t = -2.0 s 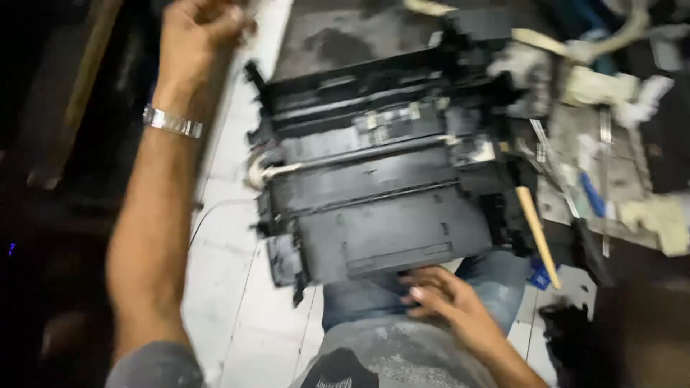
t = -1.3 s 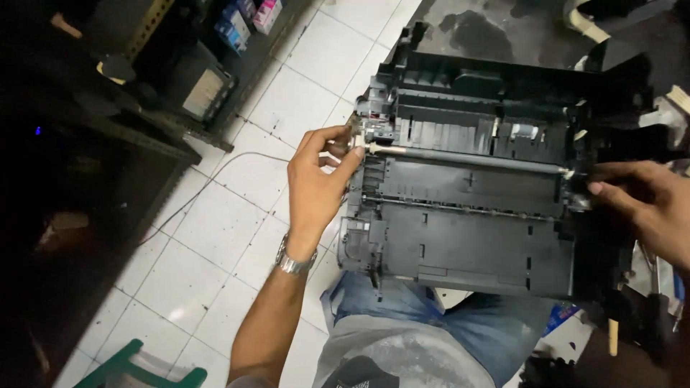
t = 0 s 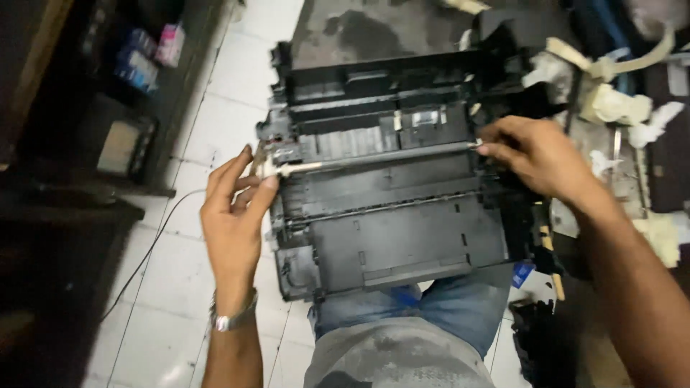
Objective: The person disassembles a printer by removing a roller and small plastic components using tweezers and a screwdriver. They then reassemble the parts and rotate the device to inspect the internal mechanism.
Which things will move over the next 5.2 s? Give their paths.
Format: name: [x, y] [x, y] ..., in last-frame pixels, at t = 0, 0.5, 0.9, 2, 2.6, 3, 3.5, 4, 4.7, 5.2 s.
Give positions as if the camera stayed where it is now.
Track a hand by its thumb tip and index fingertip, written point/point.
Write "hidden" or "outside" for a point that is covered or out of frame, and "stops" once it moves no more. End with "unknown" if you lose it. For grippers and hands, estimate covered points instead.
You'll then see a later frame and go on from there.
small round white gear: [479, 145] [478, 148] [477, 146] [481, 146] [480, 145] [480, 146] [480, 145] [481, 145] [481, 145] [550, 169]
left hand: [270, 181]/[249, 152] [275, 183]/[260, 159] stops
right hand: [480, 151]/[481, 141] [483, 151]/[485, 140] [485, 150]/[483, 139] [490, 158]/[482, 134] [483, 151]/[478, 138] [486, 145]/[482, 137] [485, 155]/[478, 136] [485, 148]/[479, 134] [486, 156]/[481, 135] [541, 177]/[536, 155]

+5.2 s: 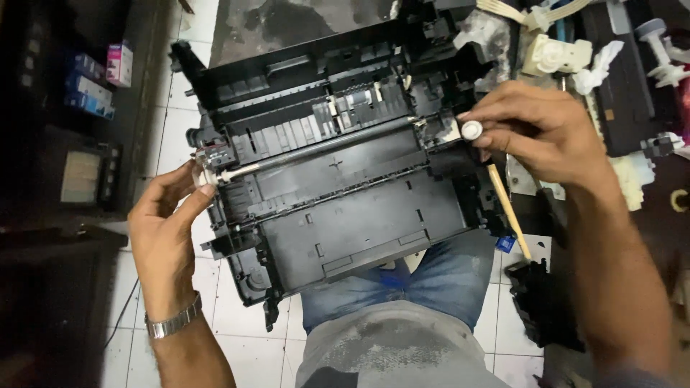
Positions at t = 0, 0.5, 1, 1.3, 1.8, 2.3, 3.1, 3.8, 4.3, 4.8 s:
small round white gear: [471, 130] [491, 151] [510, 145] [497, 148] [487, 151] [483, 179] [474, 241] [474, 217] [464, 173] [474, 186]
left hand: [212, 187]/[194, 166] [213, 187]/[194, 165] [213, 188]/[193, 165] [211, 188]/[192, 166] [213, 187]/[190, 162] [456, 256]/[468, 224] [481, 260]/[470, 238] [457, 255]/[429, 236] [450, 209]/[453, 166] [473, 197]/[487, 174]
right hand: [476, 141]/[466, 119] [486, 167]/[492, 140] [515, 164]/[507, 133] [498, 167]/[497, 136] [485, 171]/[484, 139] [450, 236]/[439, 207] [468, 249]/[455, 222] [478, 233]/[461, 205] [471, 187]/[455, 162] [474, 197]/[461, 173]

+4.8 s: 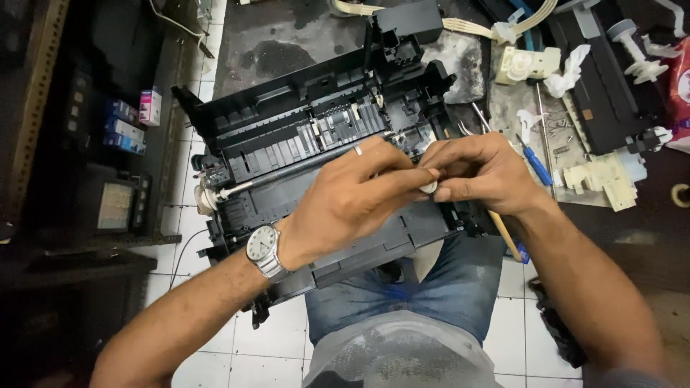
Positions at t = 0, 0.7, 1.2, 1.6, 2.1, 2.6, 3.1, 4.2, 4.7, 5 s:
small round white gear: [429, 185] [404, 127] [392, 124] [392, 125] [390, 128] [390, 130] [388, 131] [386, 136] [382, 129] [382, 129]
left hand: [424, 195]/[428, 172] [251, 199]/[240, 183] [197, 221]/[184, 206] [198, 219]/[193, 207] [188, 221]/[186, 207] [185, 217]/[199, 205] [189, 216]/[200, 207] [202, 194]/[201, 206] [181, 191]/[195, 201] [146, 204]/[174, 203]
right hand: [436, 196]/[424, 175] [418, 139]/[412, 126] [406, 137]/[401, 122] [405, 138]/[399, 123] [399, 140]/[394, 125] [396, 137]/[393, 126] [402, 138]/[401, 130] [401, 134]/[418, 130] [472, 181]/[471, 157] unknown

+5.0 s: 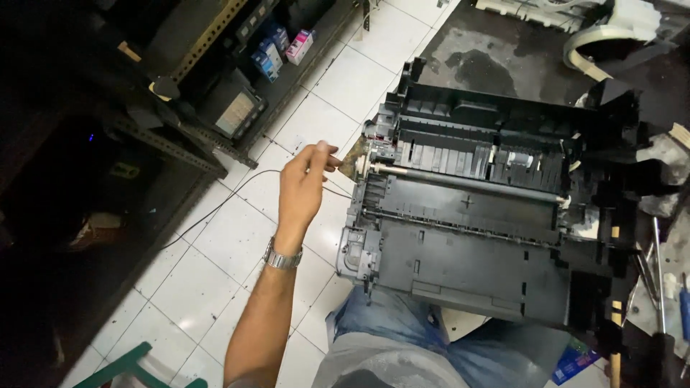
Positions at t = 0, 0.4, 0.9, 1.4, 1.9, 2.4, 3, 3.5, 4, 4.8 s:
black plastic printer chassis: [474, 204] [474, 204] [476, 203] [478, 199] [497, 149] [463, 155] [447, 175] [461, 177] stops
left hand: [324, 144]/[337, 154] [357, 99]/[353, 77] [483, 129]/[488, 94] [451, 116]/[439, 93] [393, 144]/[352, 147] [416, 253]/[401, 256] [451, 271]/[435, 275] [416, 261]/[425, 274] [549, 276]/[550, 263] [406, 282]/[405, 276]

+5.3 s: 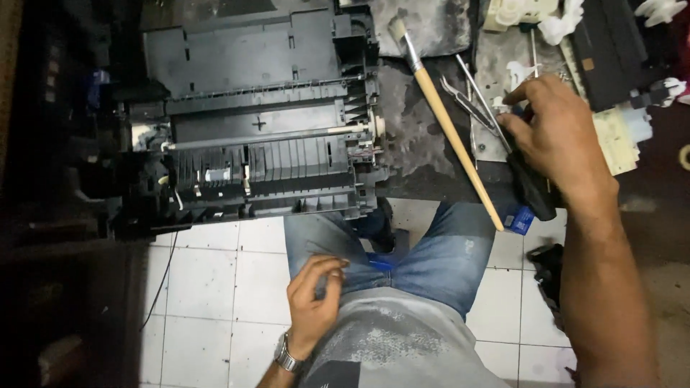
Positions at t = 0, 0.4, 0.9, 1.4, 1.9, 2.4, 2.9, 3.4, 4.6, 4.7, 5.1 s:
small white plastic lever clip: [501, 105] [514, 110] [413, 158] [407, 147] [388, 153] [384, 154] [380, 161] [380, 158] [375, 151] stops
left hand: [334, 272]/[343, 267] [294, 266]/[318, 269] [363, 156]/[373, 134] [365, 157]/[371, 136] [360, 145]/[381, 131] [352, 140]/[367, 130] stops
right hand: [500, 118]/[515, 104] [505, 117]/[522, 105] [415, 166]/[420, 157] [412, 152]/[414, 147] [400, 156]/[396, 152] [395, 155]/[390, 147] [389, 159]/[387, 155] [390, 155]/[383, 156] [389, 148]/[385, 151] stops

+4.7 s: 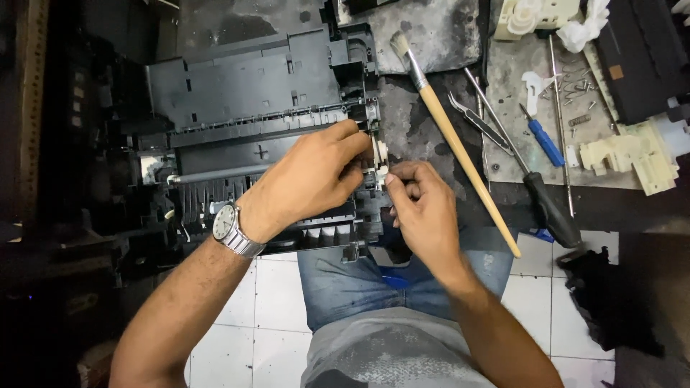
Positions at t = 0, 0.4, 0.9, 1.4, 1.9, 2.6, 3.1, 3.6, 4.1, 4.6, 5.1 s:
left hand: [356, 171]/[366, 157] [357, 171]/[367, 159] [368, 181]/[367, 158] [371, 195]/[370, 145] [374, 193]/[373, 145] [372, 195]/[368, 135] [375, 194]/[365, 140] [380, 175]/[366, 139] [365, 160]/[364, 144] stops
right hand: [394, 174]/[392, 178] [390, 176]/[388, 180] [392, 176]/[391, 178] [388, 179]/[391, 177] [389, 178]/[391, 175] [389, 180]/[391, 174] [388, 180]/[390, 175] [390, 177]/[389, 176] [396, 179]/[389, 183] [397, 180]/[391, 184] [389, 188]/[390, 177]

